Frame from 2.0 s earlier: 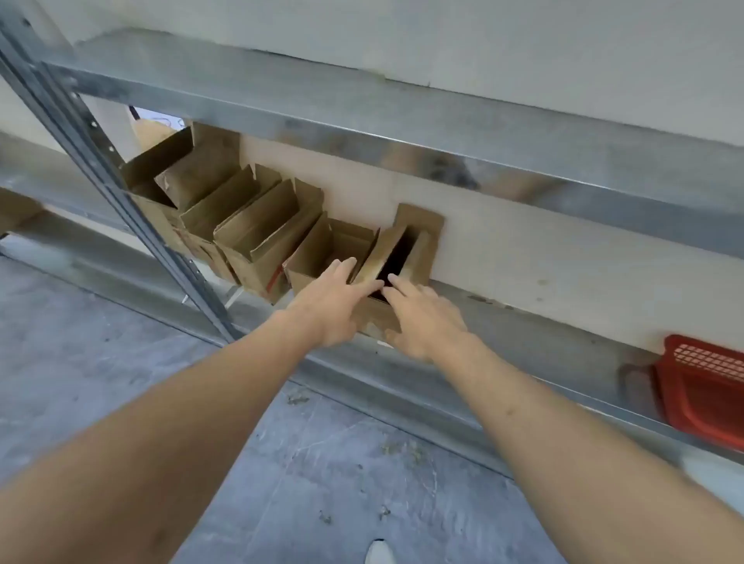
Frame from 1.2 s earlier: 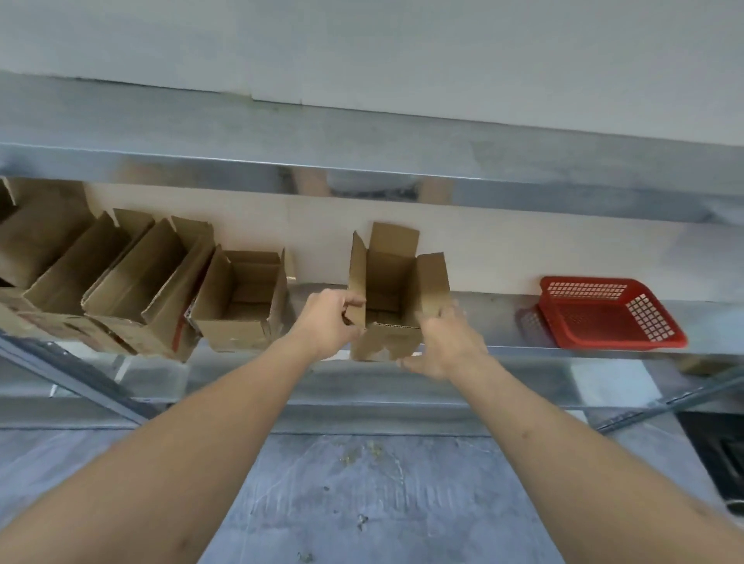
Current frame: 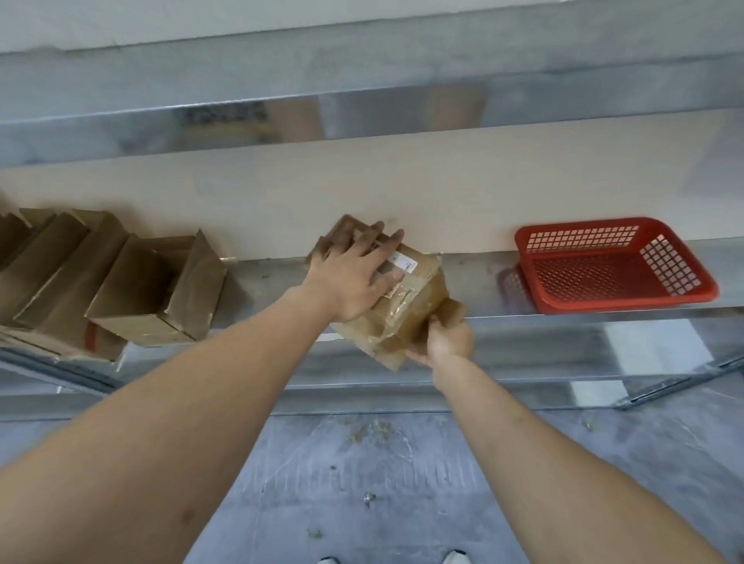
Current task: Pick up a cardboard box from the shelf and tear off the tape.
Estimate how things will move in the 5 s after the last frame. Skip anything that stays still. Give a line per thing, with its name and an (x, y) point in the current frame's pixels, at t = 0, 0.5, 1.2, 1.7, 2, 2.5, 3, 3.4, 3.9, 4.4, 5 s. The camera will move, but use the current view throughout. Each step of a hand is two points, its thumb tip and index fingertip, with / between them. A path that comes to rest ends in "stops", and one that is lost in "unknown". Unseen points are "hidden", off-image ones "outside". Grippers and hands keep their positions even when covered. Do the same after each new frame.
small cardboard box with white labels: (381, 293) (376, 291) (374, 280) stops
piece of clear packing tape: (395, 316) (398, 308) (427, 258) (428, 254) (426, 257) (431, 255) (425, 261) (435, 261) (428, 270) (428, 267) (440, 265)
left hand: (396, 268)/(398, 230) (390, 262)/(397, 236) (392, 246)/(386, 221) (400, 262)/(413, 244) (400, 263)/(413, 243) (403, 255)/(413, 235) (406, 259)/(414, 237) (409, 258)/(413, 236) (416, 264)/(413, 238) stops
right hand: (429, 315)/(436, 319) (442, 264)/(416, 251) (451, 254)/(445, 251) (433, 228)/(432, 241) (424, 241)/(428, 246) (440, 243)/(445, 237) (419, 248)/(423, 250) (443, 255)/(440, 250) (427, 260)/(431, 262) (431, 262)/(439, 264) (459, 270)/(457, 258)

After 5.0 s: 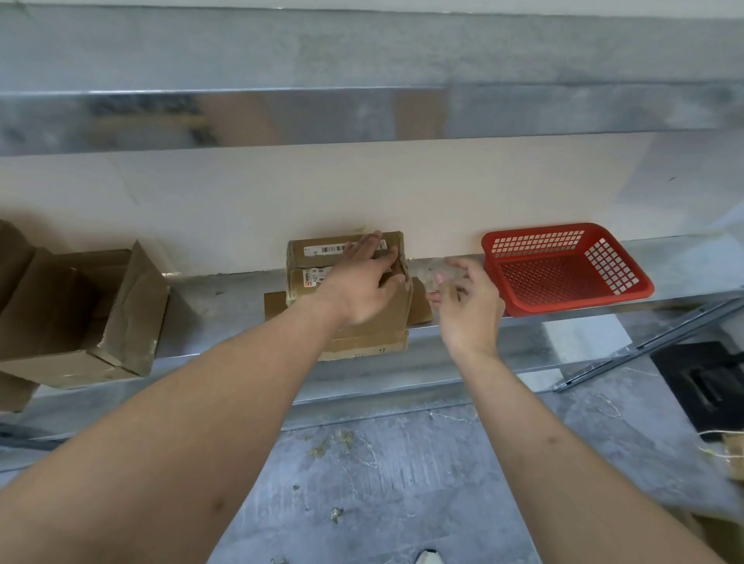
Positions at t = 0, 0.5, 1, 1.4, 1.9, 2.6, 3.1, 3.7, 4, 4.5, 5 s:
small cardboard box with white labels: (349, 292) (348, 292) (378, 287) (443, 281) (448, 275) (384, 306) (361, 310) (367, 311) (368, 313) (349, 305) (341, 300)
piece of clear packing tape: (428, 277) (409, 276) (443, 260) (520, 256) (518, 284) stops
piece of clear packing tape: hidden hidden hidden hidden hidden hidden (372, 331) (384, 326) (395, 319) (409, 275) (391, 278)
left hand: (400, 271)/(392, 244) (391, 297)/(394, 247) (418, 299)/(424, 242) (479, 283)/(478, 233) (476, 281)/(476, 229) (410, 252)/(356, 231) (351, 269)/(302, 256) (358, 268)/(339, 238) (380, 292)/(366, 253) (372, 269)/(339, 246) (368, 271)/(327, 237)
right hand: (443, 280)/(441, 268) (408, 272)/(421, 269) (455, 255)/(454, 255) (531, 248)/(523, 246) (537, 260)/(526, 261) (409, 249)/(397, 240) (374, 261)/(363, 252) (419, 314)/(415, 300) (412, 300)/(408, 291) (424, 261)/(418, 259) (403, 266)/(404, 265)

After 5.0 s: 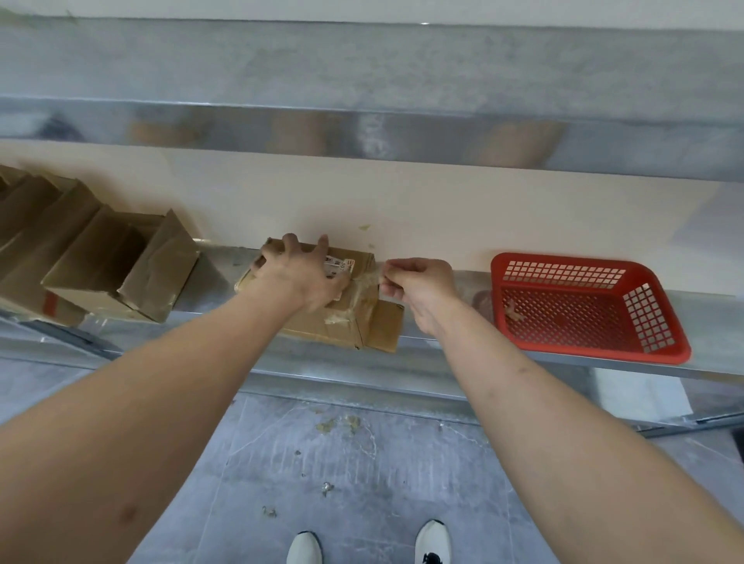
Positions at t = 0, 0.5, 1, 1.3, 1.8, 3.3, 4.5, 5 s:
small cardboard box with white labels: (320, 294) (317, 296) (321, 292) (320, 286) (318, 286) (318, 276) (398, 304) (401, 309)
piece of clear packing tape: (370, 283) (361, 293) (376, 279) (380, 272) (364, 281) (377, 281) (519, 294) (529, 308)
left hand: (348, 272)/(322, 233) (357, 271)/(324, 235) (350, 277)/(365, 259) (353, 273)/(363, 249) (354, 273)/(362, 248) (368, 272)/(362, 235) (438, 299)/(427, 249) (438, 308)/(421, 251)
right hand: (384, 274)/(385, 272) (368, 277)/(375, 273) (404, 274)/(392, 274) (403, 262)/(403, 246) (361, 263)/(374, 288) (391, 286)/(395, 282) (526, 284)/(521, 276) (491, 280)/(485, 274)

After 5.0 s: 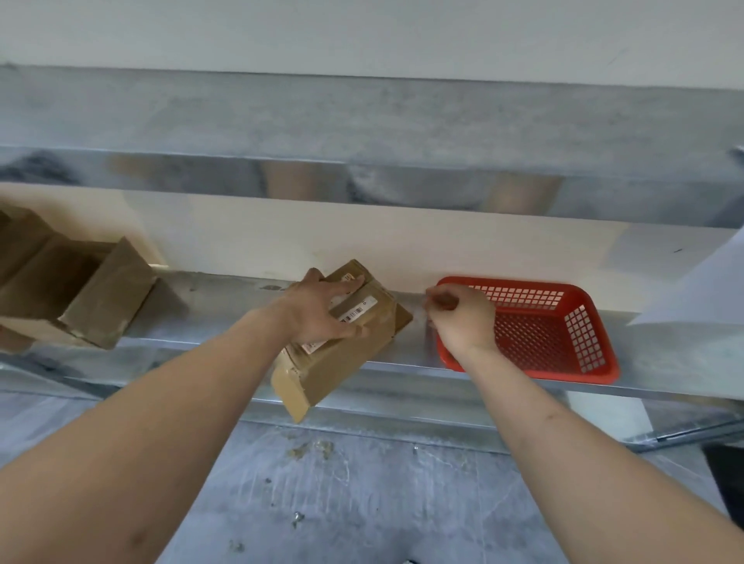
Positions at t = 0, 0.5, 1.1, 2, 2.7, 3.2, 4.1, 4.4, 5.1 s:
small cardboard box with white labels: (337, 333) (291, 347) (287, 332) (284, 322) stops
piece of clear packing tape: (464, 330) (475, 343) stops
left hand: (369, 331)/(360, 276) (281, 310)/(278, 282) (285, 297)/(274, 266) (289, 293)/(271, 263) stops
right hand: (426, 303)/(421, 298) (320, 337)/(314, 291) (331, 314)/(335, 298) (322, 307)/(331, 303) (325, 308)/(329, 296) (324, 314)/(325, 303) (329, 305)/(322, 301) (327, 302)/(322, 302) (331, 302)/(329, 299)

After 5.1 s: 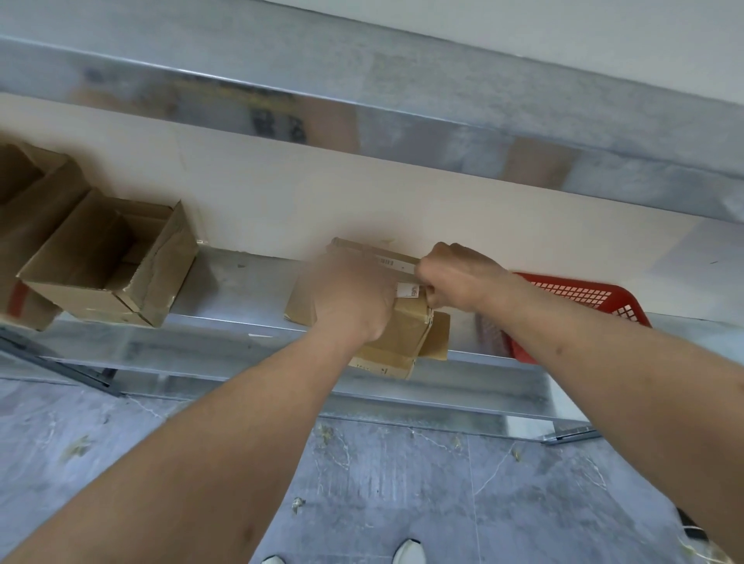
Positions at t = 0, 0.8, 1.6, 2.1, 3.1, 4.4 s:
thin strip of clear tape: hidden (428, 295) (428, 292) (428, 290) (432, 288) (435, 277)
left hand: (387, 277)/(362, 247) (387, 276)/(363, 245) (386, 275)/(362, 243) (387, 275)/(362, 241) (386, 276)/(361, 242) (441, 292)/(365, 246)
right hand: (439, 289)/(442, 286) (436, 309)/(433, 298) (435, 304)/(431, 299) (438, 298)/(440, 297) (443, 292)/(441, 289) (440, 288)/(435, 272)

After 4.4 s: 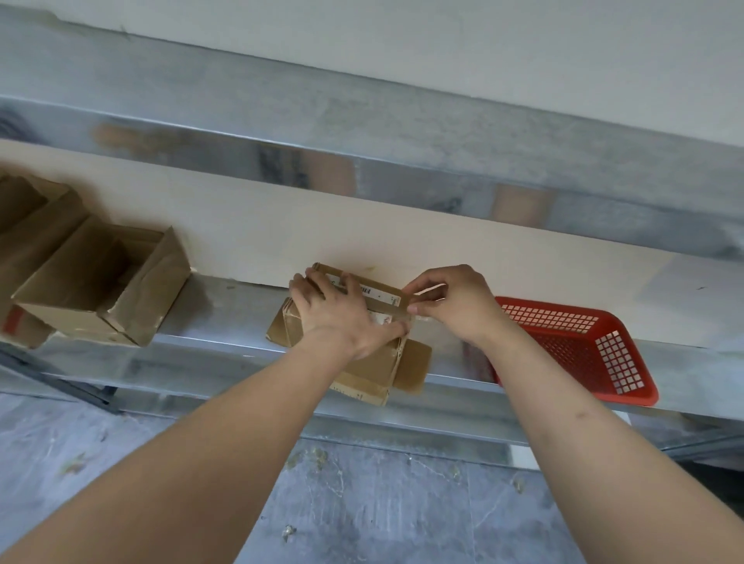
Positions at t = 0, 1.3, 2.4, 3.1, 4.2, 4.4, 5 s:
small cardboard box with white labels: (351, 331) (383, 365) (367, 342) (348, 331) (340, 329) (339, 326) (342, 320)
thin strip of clear tape: (406, 301) (430, 353) (369, 326) (362, 304) (336, 309) (355, 303) (332, 295)
left hand: (411, 317)/(342, 271) (425, 373)/(336, 301) (346, 342)/(346, 304) (322, 314)/(335, 275) (314, 314)/(320, 296) (315, 311)/(323, 294) (328, 304)/(344, 299)
right hand: (411, 313)/(405, 296) (429, 343)/(440, 349) (374, 308)/(373, 326) (362, 302)/(368, 297) (344, 304)/(342, 306) (362, 300)/(357, 303) (352, 302)/(336, 311)

